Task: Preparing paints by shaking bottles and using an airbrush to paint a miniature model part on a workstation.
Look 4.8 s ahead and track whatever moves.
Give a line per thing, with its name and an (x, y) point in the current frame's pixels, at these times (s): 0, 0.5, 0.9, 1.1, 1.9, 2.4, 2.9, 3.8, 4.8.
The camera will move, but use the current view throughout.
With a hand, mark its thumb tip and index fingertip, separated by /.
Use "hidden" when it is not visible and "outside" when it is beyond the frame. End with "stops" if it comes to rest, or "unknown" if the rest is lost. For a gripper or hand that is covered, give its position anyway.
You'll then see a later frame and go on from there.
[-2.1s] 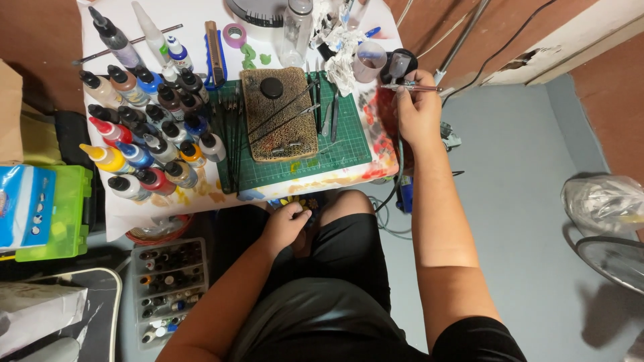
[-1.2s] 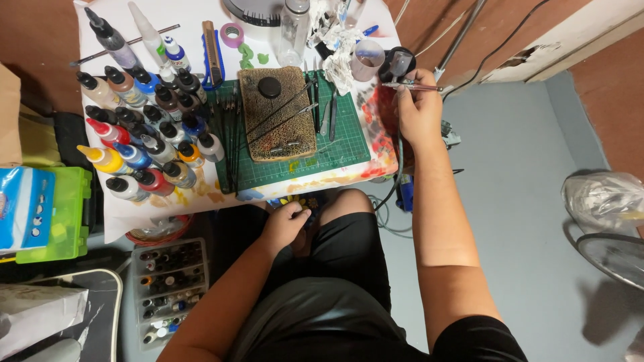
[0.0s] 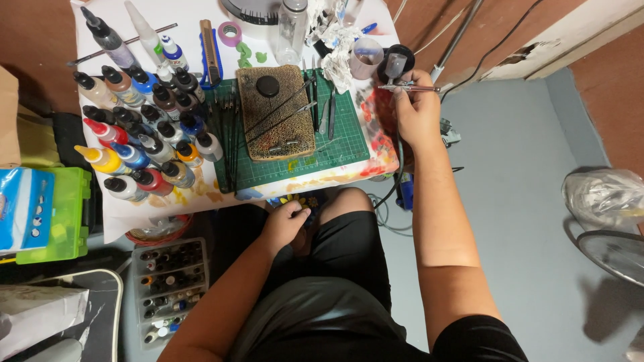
silver airbrush with red handle: (406, 87) (410, 102) (406, 108) (407, 110) (407, 113) (410, 117) (428, 130) (436, 114) (434, 114)
right hand: (403, 88)/(405, 79) (407, 105)/(406, 95) (400, 110)/(402, 100) (400, 113)/(400, 104) (399, 116)/(399, 106) (405, 119)/(409, 102) (422, 130)/(427, 119) (430, 117)/(430, 106) (427, 118)/(428, 105)

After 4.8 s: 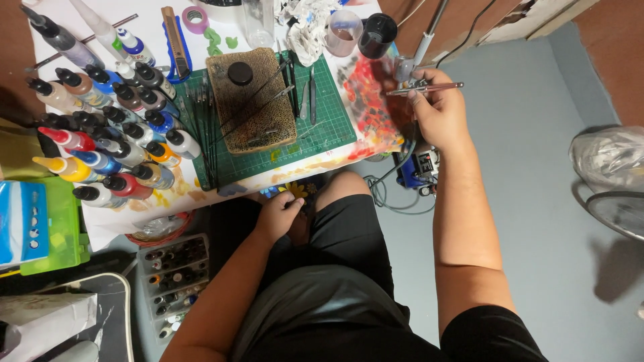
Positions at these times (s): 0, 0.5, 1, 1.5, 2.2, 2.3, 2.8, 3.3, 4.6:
silver airbrush with red handle: (420, 87) (419, 88) (417, 88) (416, 91) (417, 95) (418, 94) (418, 97) (414, 101) (416, 104)
right hand: (413, 93)/(413, 77) (413, 91)/(416, 78) (411, 90)/(413, 80) (410, 93)/(412, 84) (411, 96)/(412, 88) (412, 95)/(415, 85) (413, 97)/(416, 88) (408, 103)/(412, 91) (408, 107)/(416, 97)

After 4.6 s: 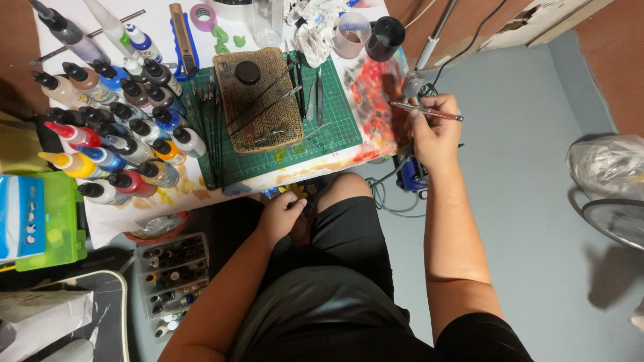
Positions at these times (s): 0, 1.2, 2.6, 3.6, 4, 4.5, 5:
silver airbrush with red handle: (423, 109) (422, 108) (420, 108) (418, 108) (415, 118) (419, 124) (423, 118)
left hand: (304, 204)/(299, 206) (303, 203)/(298, 206) (303, 204)/(298, 207) (312, 209)/(305, 210) (415, 182)/(413, 169) (406, 156)/(403, 145) (412, 144)/(406, 139)
right hand: (414, 111)/(422, 102) (415, 110)/(422, 100) (413, 110)/(418, 100) (413, 110)/(419, 94) (413, 118)/(418, 104) (416, 126)/(422, 115) (420, 121)/(424, 109)

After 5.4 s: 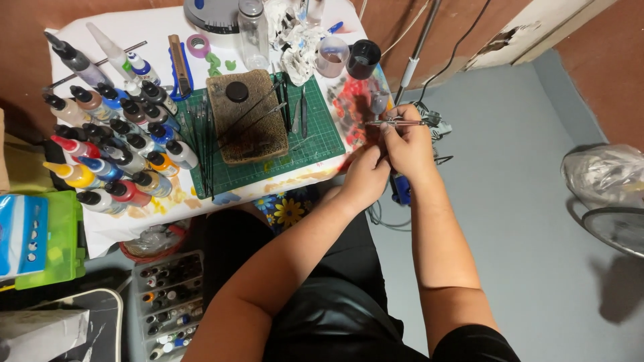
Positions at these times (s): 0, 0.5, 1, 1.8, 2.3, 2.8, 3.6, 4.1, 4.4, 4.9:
silver airbrush with red handle: (390, 122) (389, 120) (389, 122) (378, 144) (376, 141) (373, 134) (364, 104) (360, 86) (361, 82) (366, 82)
left hand: (392, 151)/(390, 152) (389, 153)/(389, 153) (390, 180)/(387, 179) (309, 222)/(307, 219) (308, 221)/(306, 218) (308, 220)/(307, 218) (305, 218)/(305, 216) stops
right hand: (387, 125)/(388, 117) (385, 124)/(388, 116) (385, 124)/(387, 117) (374, 146)/(376, 138) (372, 143)/(375, 135) (370, 135)/(372, 127) (357, 106)/(360, 97) (355, 86)/(360, 78) (354, 82)/(360, 75) (363, 81)/(367, 75)

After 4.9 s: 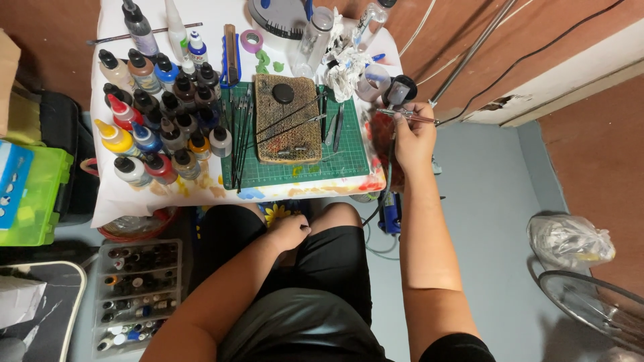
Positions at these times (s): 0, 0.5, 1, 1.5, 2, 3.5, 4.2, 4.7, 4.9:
silver airbrush with red handle: (404, 115) (409, 119) (409, 154) (413, 158) (413, 158) (414, 157) (418, 155) (416, 162) (411, 168)
left hand: (309, 228)/(307, 228) (308, 229)/(307, 228) (310, 230)/(308, 227) (311, 231)/(307, 228) (312, 231)/(308, 228) (310, 230)/(308, 228) (310, 230)/(308, 227) (338, 237)/(337, 237) (380, 204)/(377, 199)
right hand: (402, 113)/(408, 109) (404, 119)/(410, 112) (403, 152)/(410, 146) (407, 157)/(417, 148) (411, 158)/(418, 156) (410, 157)/(414, 149) (413, 157)/(418, 151) (411, 163)/(421, 158) (409, 169)/(419, 167)

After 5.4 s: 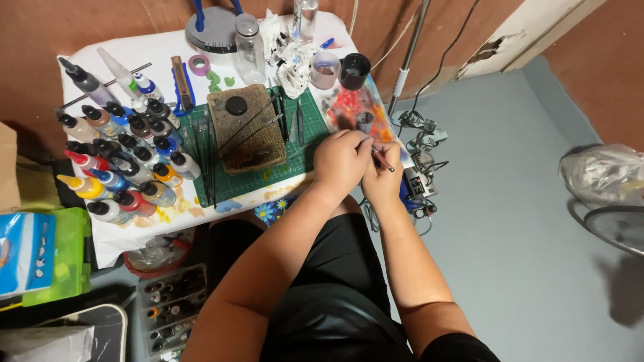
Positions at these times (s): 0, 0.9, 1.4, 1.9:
silver airbrush with red handle: (373, 148) (363, 144) (360, 145) (358, 142)
left hand: (370, 142)/(367, 137) (364, 137)/(360, 138) (362, 137)/(356, 137) (354, 133)/(355, 135)
right hand: (368, 147)/(377, 149) (362, 145)/(367, 147) (362, 147)/(364, 146) (354, 145)/(362, 148)

